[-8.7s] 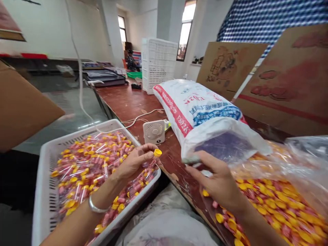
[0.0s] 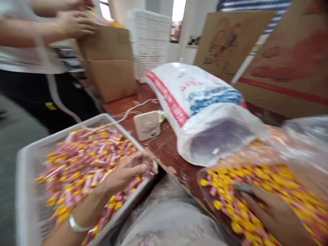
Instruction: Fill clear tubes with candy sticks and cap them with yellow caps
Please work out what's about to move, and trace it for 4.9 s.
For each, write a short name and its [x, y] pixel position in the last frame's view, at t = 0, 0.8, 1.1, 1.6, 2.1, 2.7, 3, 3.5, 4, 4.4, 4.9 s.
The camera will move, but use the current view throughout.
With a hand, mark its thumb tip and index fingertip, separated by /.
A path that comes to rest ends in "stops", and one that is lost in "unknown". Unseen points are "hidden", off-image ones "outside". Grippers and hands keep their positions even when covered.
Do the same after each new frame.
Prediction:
clear plastic tube: [153, 166] [205, 182] [217, 182] [222, 181] [220, 186] hidden hidden hidden hidden hidden hidden
yellow cap with pink candy stick: hidden hidden [240, 188] [228, 183] [220, 180] [218, 179] [214, 179] hidden hidden hidden hidden
left hand: [146, 167]/[150, 162] [223, 191]/[221, 186] [231, 190]/[228, 186] [241, 190]/[230, 187] [235, 193]/[226, 188] [244, 205]/[234, 197] [246, 203]/[233, 199] [140, 160]/[141, 159] [196, 152]/[192, 151] [220, 150]/[218, 144] [239, 187]/[235, 183]
right hand: [245, 196]/[239, 192] [253, 187]/[251, 190] [248, 186]/[252, 193] [221, 197]/[233, 183] [242, 186]/[253, 182] [233, 192]/[230, 188] [213, 200]/[220, 186] [244, 196]/[243, 178] [265, 196]/[262, 196] [253, 180]/[249, 178] [258, 174]/[258, 171]

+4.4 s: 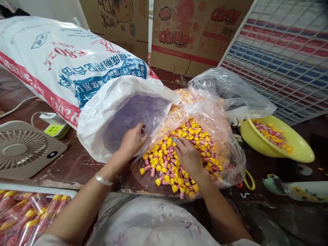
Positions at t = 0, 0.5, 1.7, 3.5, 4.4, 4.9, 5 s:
clear plastic tube: hidden [150, 166] hidden [138, 189] [157, 184] [154, 189] [157, 191]
yellow cap with pink candy stick: hidden hidden hidden hidden [171, 185] [162, 187] [162, 187]
left hand: [147, 134]/[144, 128] [156, 171]/[158, 165] [146, 189]/[143, 196] [142, 189]/[142, 181] [163, 187]/[166, 179] [165, 193]/[165, 189] [162, 192]/[165, 186]
right hand: [177, 147]/[174, 147] [166, 150]/[167, 145] [168, 171]/[169, 170] [308, 113]/[307, 115] [175, 181]/[174, 183] [162, 184]/[169, 183] [162, 181]/[168, 180]

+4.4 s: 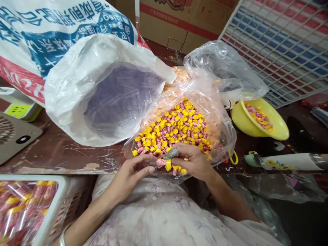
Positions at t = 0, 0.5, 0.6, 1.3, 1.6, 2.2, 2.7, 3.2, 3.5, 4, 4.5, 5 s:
yellow cap with pink candy stick: [165, 164] [156, 166] [156, 166] [123, 128] [121, 158] [139, 177] hidden hidden hidden hidden hidden hidden
clear plastic tube: hidden hidden hidden hidden [137, 150] [150, 172] hidden hidden hidden hidden hidden hidden
yellow cap with pink candy stick: hidden hidden hidden hidden hidden hidden hidden hidden hidden [156, 146] [152, 151] [145, 159]
left hand: [157, 166]/[159, 159] [158, 171]/[159, 168] [156, 171]/[158, 165] [125, 129]/[125, 125] [136, 155]/[136, 148] [153, 176]/[158, 168] unknown
right hand: [169, 160]/[168, 162] [155, 164]/[163, 163] [156, 160]/[162, 160] [176, 160]/[177, 161] [171, 161]/[177, 159] [159, 169]/[164, 167] [177, 155]/[182, 156] [174, 162]/[179, 163] [172, 156]/[182, 157] [160, 147]/[162, 140] [140, 165]/[147, 146] [170, 152]/[173, 153]

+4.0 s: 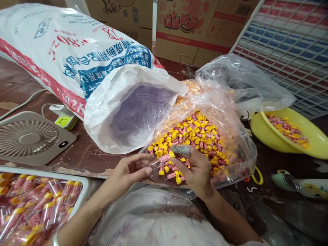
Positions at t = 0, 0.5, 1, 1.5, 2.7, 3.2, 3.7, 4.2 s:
yellow cap with pink candy stick: [168, 156] [164, 161] [157, 168] [151, 174] [150, 156] [140, 133] [143, 167] [142, 168]
yellow cap with pink candy stick: hidden hidden hidden hidden hidden hidden [166, 168] [157, 166]
left hand: [155, 168]/[155, 162] [168, 169]/[168, 164] [125, 139]/[126, 144] [156, 175]/[160, 169] [157, 161]/[159, 156] [138, 133]/[139, 134] [164, 181]/[160, 176] [162, 172]/[159, 174]
right hand: [172, 159]/[174, 151] [153, 174]/[160, 156] [182, 164]/[184, 164] [180, 167]/[185, 167] [164, 177]/[169, 154] [177, 178]/[178, 177] [170, 168]/[174, 164] [148, 189]/[154, 165]

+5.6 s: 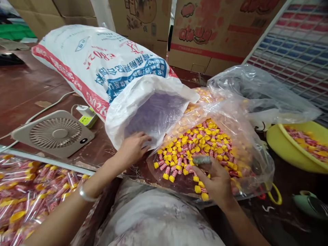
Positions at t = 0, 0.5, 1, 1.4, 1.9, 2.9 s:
yellow cap with pink candy stick: hidden [171, 163] [151, 125] [147, 124] [165, 174] [163, 121]
left hand: [149, 146]/[151, 143] [176, 169]/[175, 170] [152, 127]/[152, 123] [151, 126]/[149, 126] [179, 179]/[180, 172] [165, 125]/[163, 125]
right hand: [192, 167]/[194, 161] [165, 181]/[172, 158] [189, 159]/[193, 150] [192, 160]/[193, 158] [187, 164]/[187, 160] [191, 171]/[193, 171]

